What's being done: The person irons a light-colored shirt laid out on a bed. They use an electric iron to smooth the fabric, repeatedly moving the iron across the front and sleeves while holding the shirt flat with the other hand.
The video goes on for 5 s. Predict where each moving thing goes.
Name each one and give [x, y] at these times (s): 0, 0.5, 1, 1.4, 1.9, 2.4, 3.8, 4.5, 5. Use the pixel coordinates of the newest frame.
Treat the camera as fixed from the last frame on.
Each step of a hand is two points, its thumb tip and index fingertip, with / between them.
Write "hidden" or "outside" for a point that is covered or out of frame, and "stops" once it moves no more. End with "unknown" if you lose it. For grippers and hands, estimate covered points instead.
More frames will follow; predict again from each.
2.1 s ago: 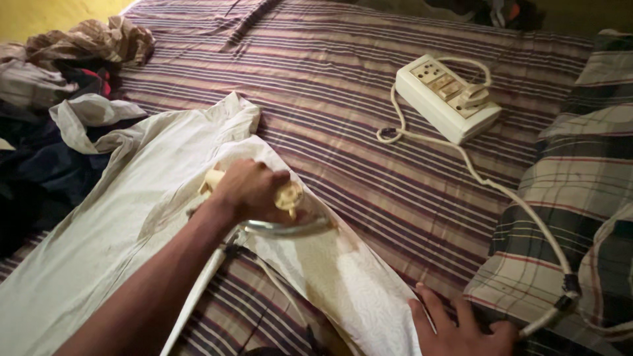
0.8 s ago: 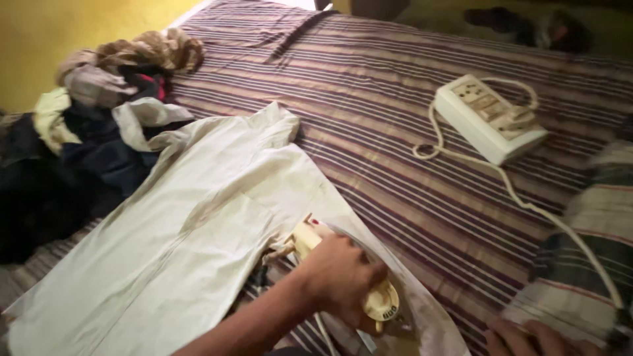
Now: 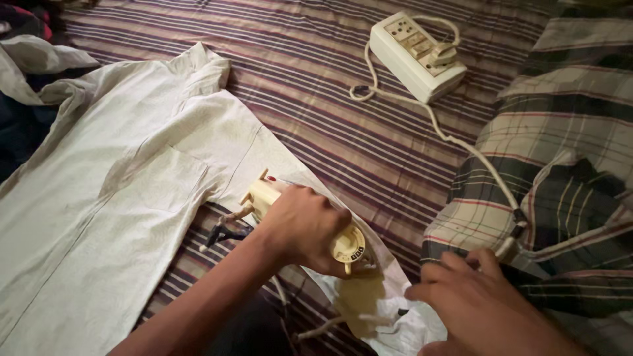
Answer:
cream electric iron: [311, 227] [308, 227] [270, 188] [311, 245] [271, 181] [277, 192] [303, 238] [301, 224] [246, 169]
left hand: [357, 279]/[316, 240] [349, 276]/[328, 235] [301, 217]/[291, 180] [346, 294]/[325, 249] [305, 208]/[286, 177] [299, 230]/[297, 194] [321, 281]/[309, 243] [336, 260]/[314, 223] [292, 157]/[252, 152]
right hand: [422, 354]/[418, 310] [451, 354]/[480, 350] [408, 340]/[443, 335] [402, 329]/[417, 244] [396, 323]/[405, 229] [399, 319]/[408, 225] [404, 255]/[404, 241] [412, 255]/[409, 242] [406, 240]/[407, 233]

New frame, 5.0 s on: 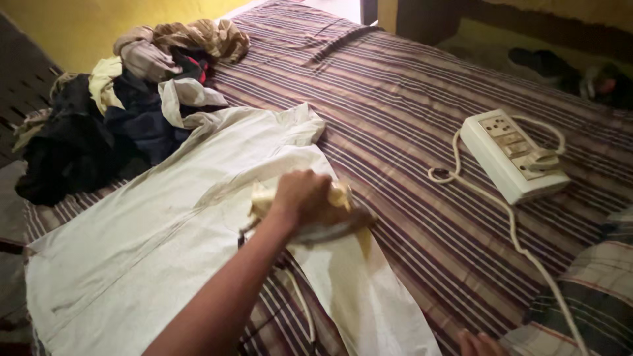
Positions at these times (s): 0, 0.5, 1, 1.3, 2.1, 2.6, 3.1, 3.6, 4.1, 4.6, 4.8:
cream electric iron: [309, 211] [237, 178] [248, 246] [214, 210] [237, 223] [237, 227] [231, 228] [239, 233] [223, 244] [213, 258] [156, 285]
left hand: [351, 213]/[318, 197] [273, 148]/[230, 153] [278, 247]/[253, 234] [250, 184]/[219, 192] [278, 217]/[250, 210] [266, 218]/[249, 213] [268, 216]/[243, 212] [275, 219]/[253, 214] [268, 206]/[248, 221] [252, 228]/[248, 207] [199, 248]/[197, 225]
right hand: [451, 335]/[455, 327] [452, 342]/[457, 318] [311, 251]/[324, 210] [319, 259]/[331, 211] [338, 300]/[335, 275] [332, 305]/[332, 283] [340, 309]/[365, 256] [340, 309]/[365, 249] [344, 297]/[365, 262] [308, 218]/[308, 191] [323, 217]/[324, 182]

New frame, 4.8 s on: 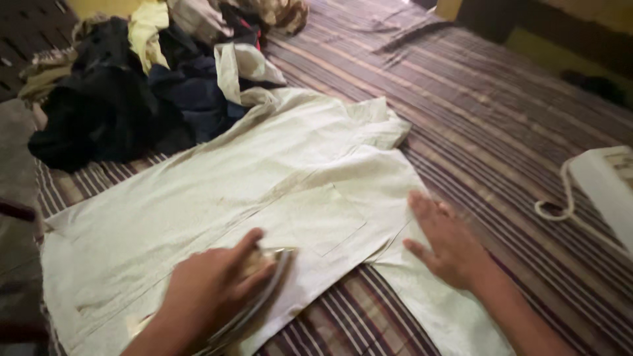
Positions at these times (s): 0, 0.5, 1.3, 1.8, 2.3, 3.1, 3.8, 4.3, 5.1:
cream electric iron: [218, 305] [313, 237] [196, 276] [210, 245] [132, 273] [275, 113] [236, 174] [319, 106] [271, 151]
left hand: [274, 264]/[264, 229] [377, 202]/[360, 190] [249, 230]/[232, 215] [234, 190]/[232, 188] [183, 229]/[173, 205] [317, 88]/[308, 73] [283, 152]/[277, 137] [362, 89]/[355, 72] [317, 122]/[300, 112]
right hand: [407, 240]/[411, 196] [411, 240]/[420, 193] [370, 202]/[373, 170] [376, 197]/[386, 166] [318, 178]/[324, 144] [356, 134]/[370, 103] [371, 132]/[381, 102] [380, 125]/[399, 90] [375, 133]/[382, 104]

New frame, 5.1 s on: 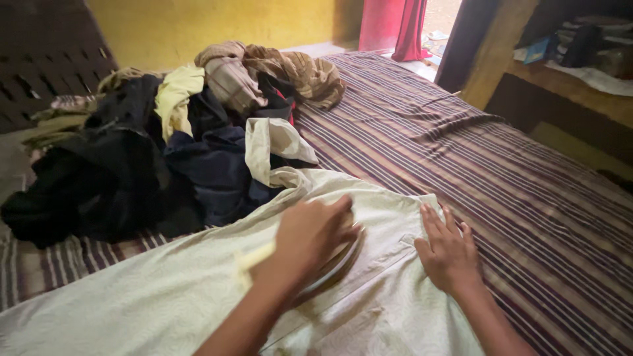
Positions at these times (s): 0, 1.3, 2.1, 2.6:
cream electric iron: [300, 257] [322, 235] [62, 328] [297, 243]
left hand: [361, 231]/[340, 213] [380, 218]/[365, 199] [111, 270]/[90, 247] [352, 227]/[339, 206]

